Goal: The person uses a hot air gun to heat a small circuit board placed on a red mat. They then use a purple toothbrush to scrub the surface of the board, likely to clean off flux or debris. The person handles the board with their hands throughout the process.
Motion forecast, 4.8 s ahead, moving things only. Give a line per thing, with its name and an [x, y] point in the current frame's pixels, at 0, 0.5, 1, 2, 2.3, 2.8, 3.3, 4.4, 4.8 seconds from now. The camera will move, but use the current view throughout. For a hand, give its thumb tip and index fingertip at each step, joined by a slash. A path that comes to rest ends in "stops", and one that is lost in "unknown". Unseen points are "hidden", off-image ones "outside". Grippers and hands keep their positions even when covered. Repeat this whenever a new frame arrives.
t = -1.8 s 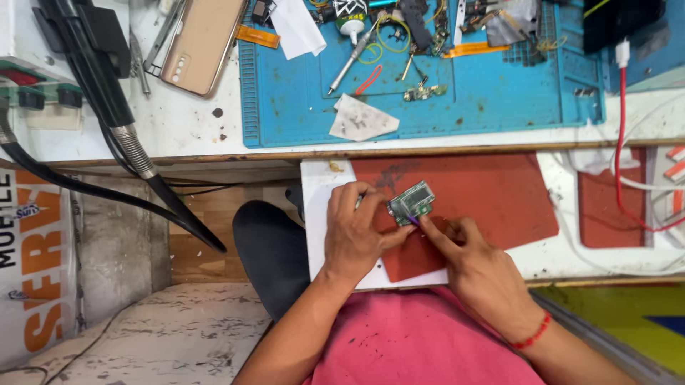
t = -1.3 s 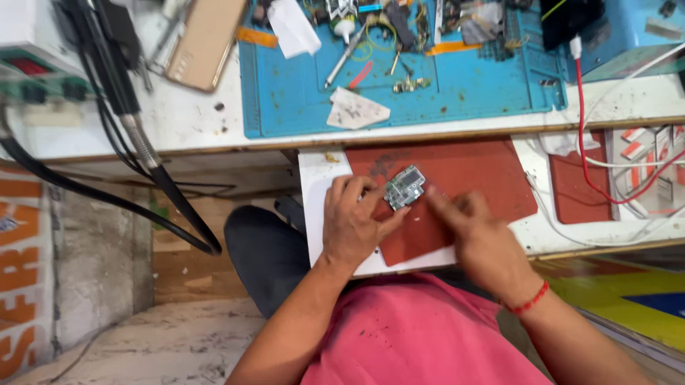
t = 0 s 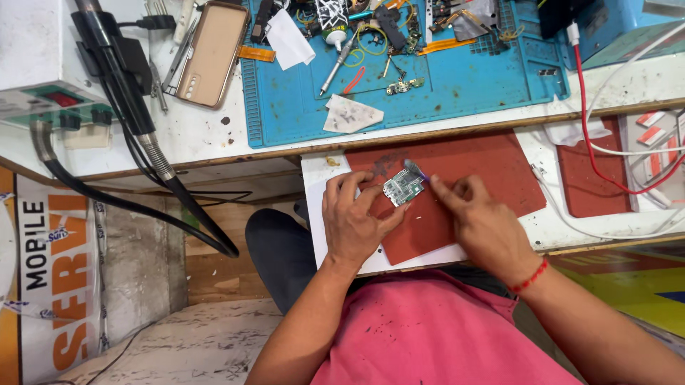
small green circuit board: [404, 186] [419, 179] [399, 211] [386, 206] [384, 199] [390, 188] [394, 192] stops
purple toothbrush: [427, 179] [432, 192] [414, 224] [406, 188] [406, 218] [415, 194] [412, 206] [412, 181] [402, 209]
left hand: [405, 206]/[384, 186] [415, 203]/[397, 186] [396, 229]/[377, 208] [390, 226]/[366, 197] [389, 223]/[361, 188] [389, 215]/[366, 188] [393, 216]/[376, 183] [396, 218]/[373, 184] [390, 215]/[368, 175]
right hand: [462, 212]/[435, 180] [471, 215]/[438, 183] [445, 247]/[412, 220] [441, 225]/[407, 196] [453, 234]/[414, 205] [454, 220]/[419, 193] [456, 224]/[417, 196] [454, 224]/[422, 189] [443, 228]/[407, 198]

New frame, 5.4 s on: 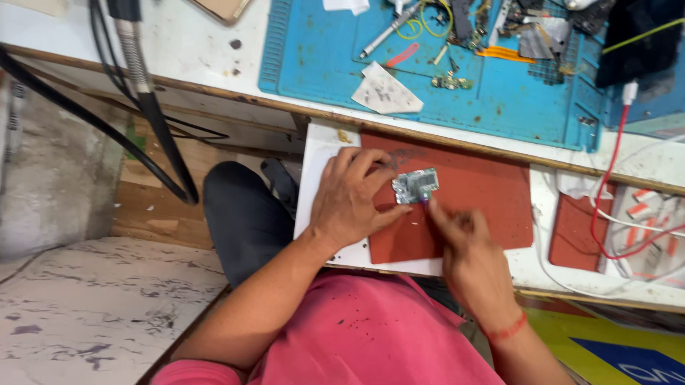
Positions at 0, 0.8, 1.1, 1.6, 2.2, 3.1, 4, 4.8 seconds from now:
purple toothbrush: [426, 197] [422, 191] [402, 183] [438, 180] [416, 203] [416, 199] [414, 200] [421, 185]
right hand: [456, 240]/[435, 200] [446, 236]/[423, 199] [440, 238]/[417, 200] [456, 226]/[441, 187] [448, 244]/[427, 197] [449, 240]/[432, 193] [448, 235]/[431, 194] [446, 227]/[428, 187]

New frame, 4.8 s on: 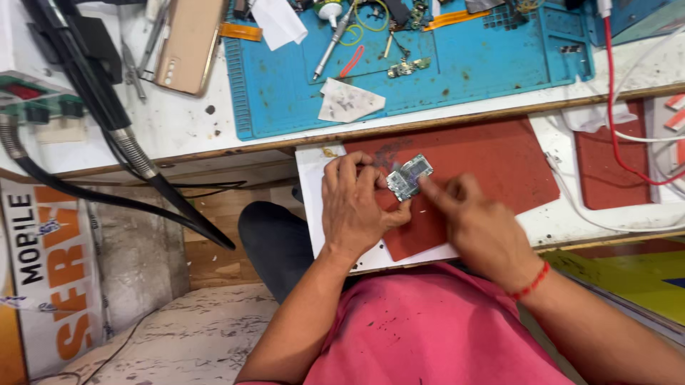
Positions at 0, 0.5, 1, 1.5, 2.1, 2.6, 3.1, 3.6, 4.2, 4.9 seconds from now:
purple toothbrush: [417, 179] [419, 196] [424, 189] [441, 167] [413, 177] [414, 185] [412, 174] [431, 161] [416, 185] [405, 192]
left hand: [403, 204]/[380, 187] [406, 203]/[390, 173] [401, 201]/[386, 176] [399, 205]/[384, 178] [399, 201]/[384, 175] [399, 198]/[381, 173] [397, 200]/[376, 170] [402, 200]/[379, 168] [402, 205]/[377, 180] [398, 201]/[379, 167]
right hand: [456, 212]/[424, 178] [469, 218]/[431, 182] [467, 225]/[426, 188] [476, 209]/[444, 173] [450, 205]/[418, 171] [465, 212]/[427, 181] [453, 211]/[412, 181] [462, 206]/[429, 171] [457, 213]/[423, 184] [451, 219]/[414, 186]

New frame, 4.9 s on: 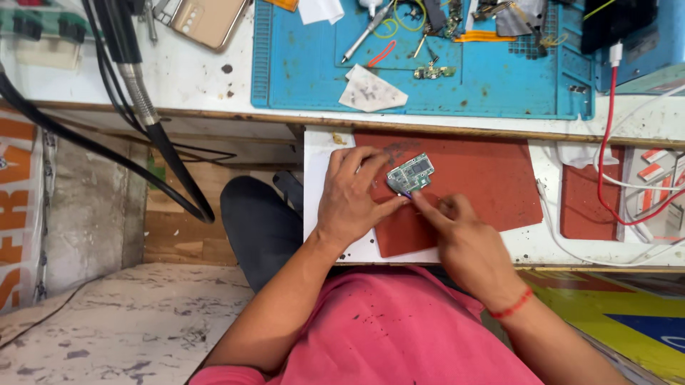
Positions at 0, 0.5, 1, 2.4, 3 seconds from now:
purple toothbrush: [408, 194] [442, 179] [435, 177] [418, 197] [473, 180]
left hand: [401, 200]/[389, 164] [404, 199]/[387, 174] stops
right hand: [447, 226]/[418, 188] [460, 212]/[434, 176] [460, 219]/[439, 184] [456, 224]/[430, 190] [488, 204]/[480, 179]

